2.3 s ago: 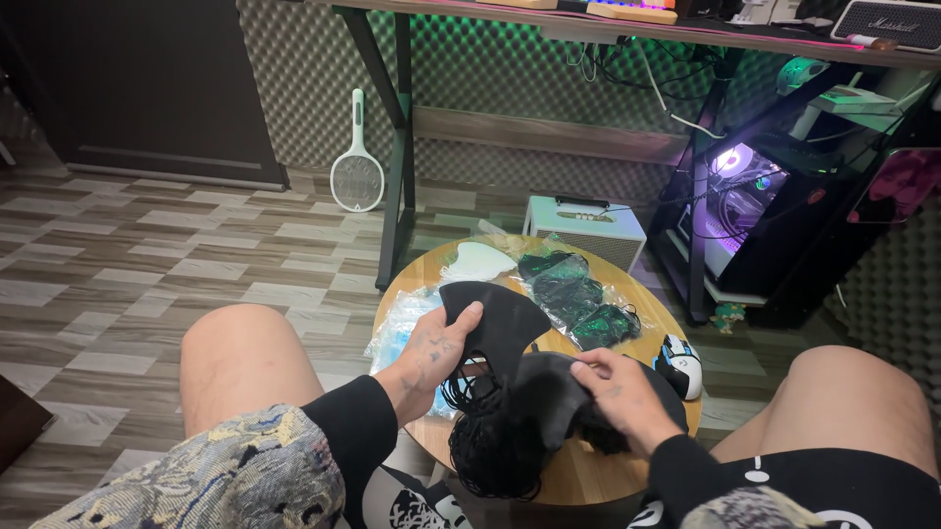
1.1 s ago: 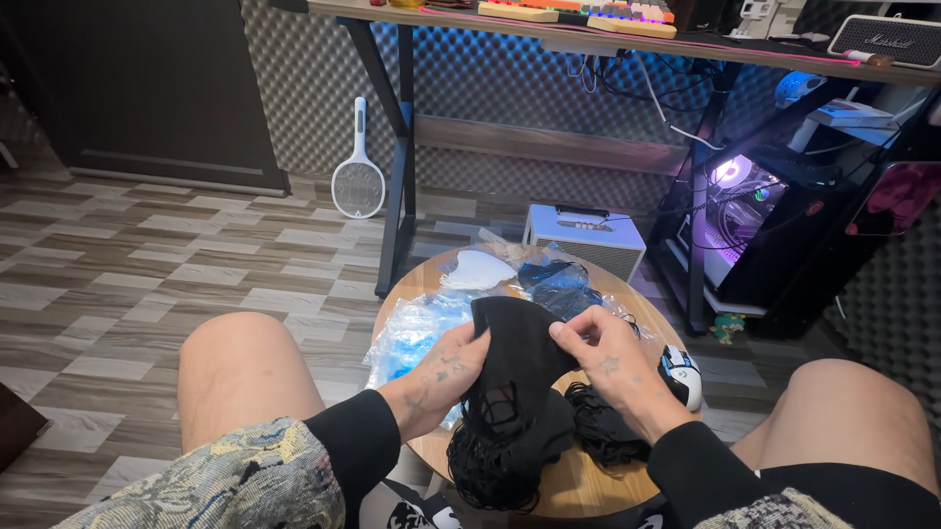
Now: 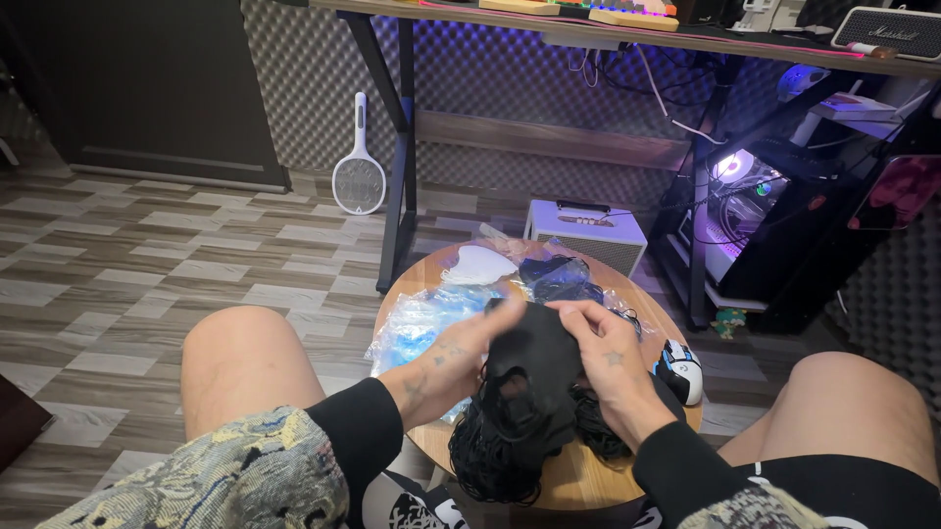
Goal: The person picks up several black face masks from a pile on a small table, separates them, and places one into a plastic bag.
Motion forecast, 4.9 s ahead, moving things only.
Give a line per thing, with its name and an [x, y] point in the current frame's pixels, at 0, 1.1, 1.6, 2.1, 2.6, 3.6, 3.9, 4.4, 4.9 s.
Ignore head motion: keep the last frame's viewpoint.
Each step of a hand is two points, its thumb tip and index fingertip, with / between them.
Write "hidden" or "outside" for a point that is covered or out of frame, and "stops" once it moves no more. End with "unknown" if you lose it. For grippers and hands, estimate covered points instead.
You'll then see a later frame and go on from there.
stack of black face masks: [535, 350] [513, 324] [484, 314] [510, 328] [520, 330] [549, 346] [539, 349] [578, 351] [573, 357]
black face mask: hidden [536, 413] [564, 373] [524, 326] hidden hidden hidden hidden hidden
left hand: [521, 302]/[535, 325] [498, 314]/[506, 333] [469, 307]/[476, 313] [508, 310]/[509, 328] [507, 262]/[506, 307] [528, 325]/[537, 326] [510, 335]/[500, 336] [408, 367]/[379, 363] [404, 347]/[381, 352]
right hand: [564, 309]/[543, 313] [564, 388]/[579, 407] [602, 353]/[600, 350] [569, 319]/[569, 316] [567, 320]/[567, 326] [590, 302]/[563, 313] [550, 340]/[551, 353] [589, 342]/[614, 368] [582, 345]/[592, 363]

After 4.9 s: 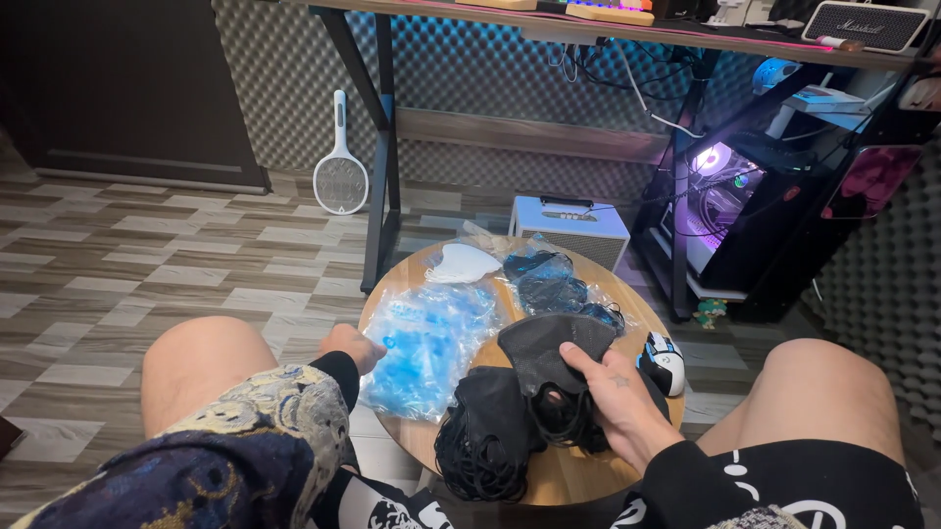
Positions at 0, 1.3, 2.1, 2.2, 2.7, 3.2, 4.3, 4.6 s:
stack of black face masks: [556, 356] [558, 324] [571, 310] [574, 315] [549, 355] [536, 365] [516, 336] [490, 301]
clear plastic bag: [421, 347] [481, 288] [501, 369] [502, 379] [500, 383] [509, 383] [525, 335] [494, 294]
left hand: [388, 349]/[364, 355] [462, 305]/[464, 264] [502, 333]/[523, 285] [507, 338]/[524, 283] [523, 344]/[533, 280] [519, 351]/[524, 263] [543, 309]/[521, 304] [504, 275]/[480, 272]
right hand: [564, 343]/[574, 361] [552, 318]/[555, 309] [560, 299]/[554, 300] [562, 307]/[559, 310] [527, 347]/[529, 342] [550, 372]/[534, 372] [540, 327]/[522, 328] [583, 296]/[578, 285]

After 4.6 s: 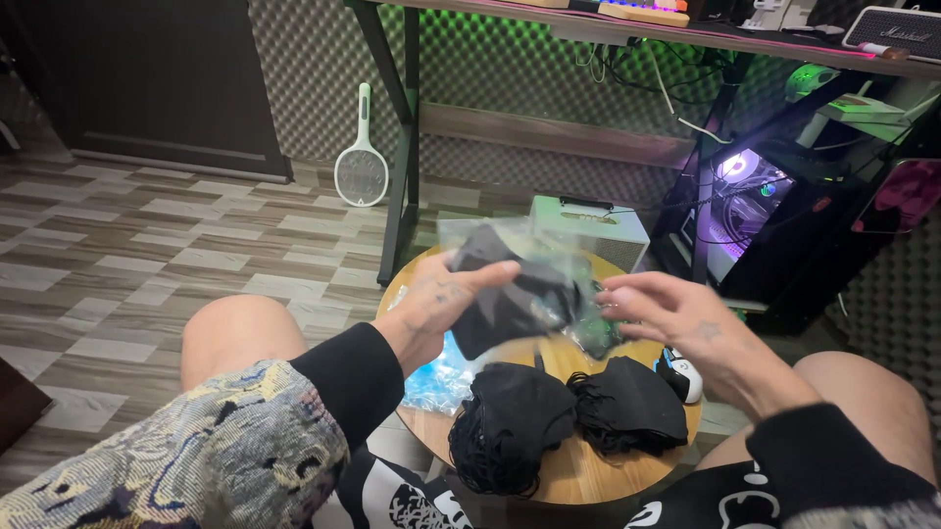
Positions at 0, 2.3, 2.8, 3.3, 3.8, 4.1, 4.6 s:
left hand: [528, 268]/[502, 265] [556, 337]/[552, 339] [558, 340]/[556, 341] [543, 325]/[541, 330] [521, 315]/[518, 322] [525, 315]/[521, 323] [525, 323]/[520, 326]

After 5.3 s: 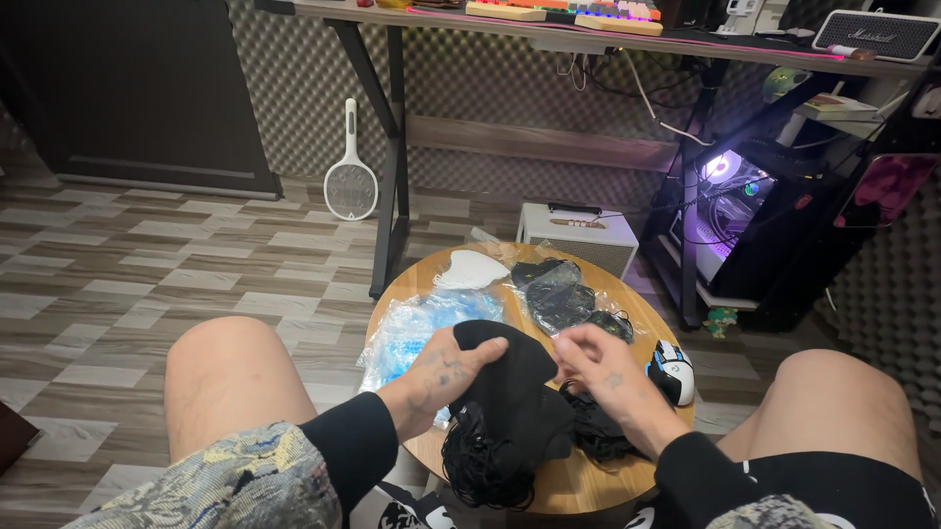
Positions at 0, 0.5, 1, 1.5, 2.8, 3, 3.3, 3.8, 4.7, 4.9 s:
stack of black face masks: [509, 361] [500, 347] [498, 342] [467, 344] [532, 326] [523, 337] [507, 341] [495, 328] [485, 322] [477, 327]
black face mask: hidden [528, 415] [529, 415] [592, 330] hidden hidden hidden hidden hidden hidden
black face mask: hidden hidden hidden hidden hidden hidden hidden [522, 415] [555, 402] [550, 441]
left hand: [512, 341]/[505, 343] [488, 331]/[489, 335] [479, 323]/[487, 330] [445, 327]/[450, 324] [518, 340]/[515, 327] [506, 342]/[512, 339] [498, 334]/[512, 345] [482, 326]/[496, 334] [470, 325]/[484, 334] [466, 327]/[478, 332]
right hand: [556, 345]/[550, 345] [545, 410]/[563, 398] [552, 402]/[569, 407] [626, 332]/[614, 335] [563, 315]/[554, 320] [552, 329]/[547, 330] [541, 327]/[534, 347] [538, 417]/[554, 388] [580, 374]/[571, 378] [556, 385]/[547, 396]

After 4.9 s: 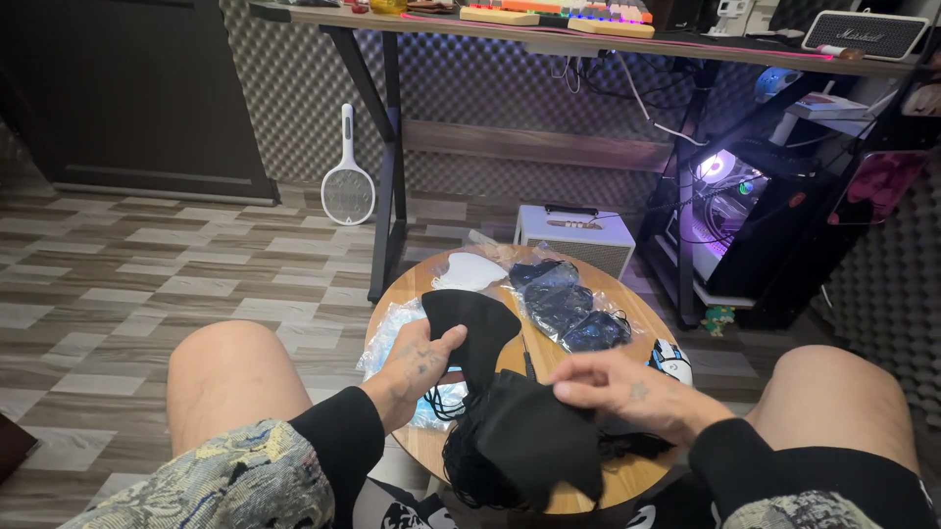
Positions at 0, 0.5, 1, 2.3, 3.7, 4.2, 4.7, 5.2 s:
stack of black face masks: [473, 326] [504, 350] [521, 342] [501, 331] [483, 326] [507, 347] [524, 345] [524, 350]
black face mask: [547, 438] [520, 344] hidden hidden hidden hidden hidden hidden
black face mask: hidden hidden hidden [524, 421] [555, 392] [529, 337] hidden hidden
left hand: [462, 327]/[474, 331] [517, 345]/[521, 355] [492, 273]/[493, 312] [488, 321]/[499, 336] [474, 312]/[478, 327] [517, 327]/[518, 351] [506, 308]/[512, 336] [483, 288]/[494, 293]
right hand: [552, 382]/[543, 393] [542, 332]/[552, 331] [557, 323]/[558, 311] [568, 321]/[547, 342] [587, 363]/[578, 363] [552, 320]/[547, 307] [545, 322]/[541, 320] [541, 322]/[525, 311]

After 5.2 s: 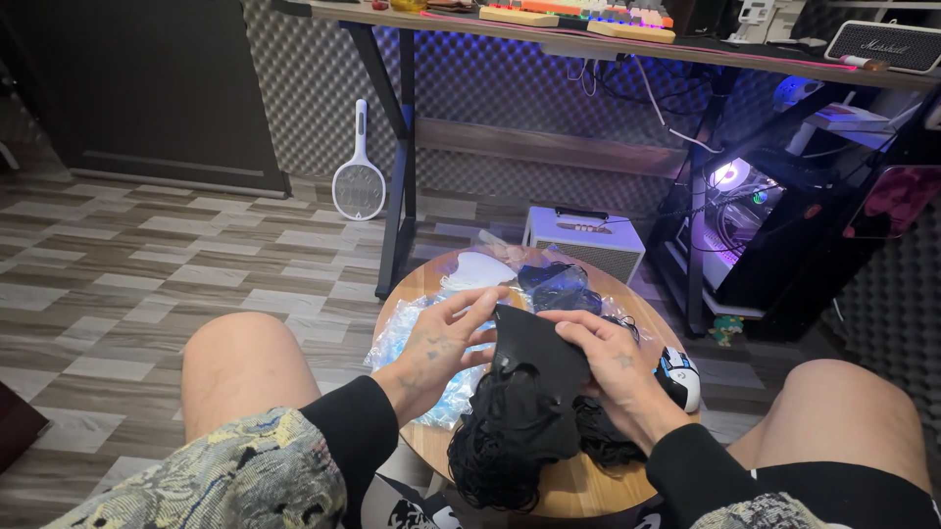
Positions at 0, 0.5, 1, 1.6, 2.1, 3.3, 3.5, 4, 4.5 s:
stack of black face masks: [535, 353] [531, 341] [501, 310] [496, 313] [502, 324] [530, 340] [532, 341] [520, 345] [517, 357]
black face mask: hidden hidden [531, 411] [555, 402] [546, 379] hidden hidden hidden hidden
left hand: [497, 289]/[507, 294] [529, 311]/[532, 334] [483, 297]/[495, 316] [476, 297]/[489, 308] [494, 306]/[492, 325] [514, 290]/[520, 313] [485, 284]/[506, 294] [488, 282]/[504, 292] [508, 319]/[516, 339]
right hand: [553, 325]/[537, 313] [557, 300]/[539, 300] [540, 413]/[559, 394] [581, 385]/[576, 380] [557, 345]/[556, 347] [546, 303]/[536, 296] [549, 309]/[537, 306] [535, 319]/[521, 317] [529, 315]/[520, 327]

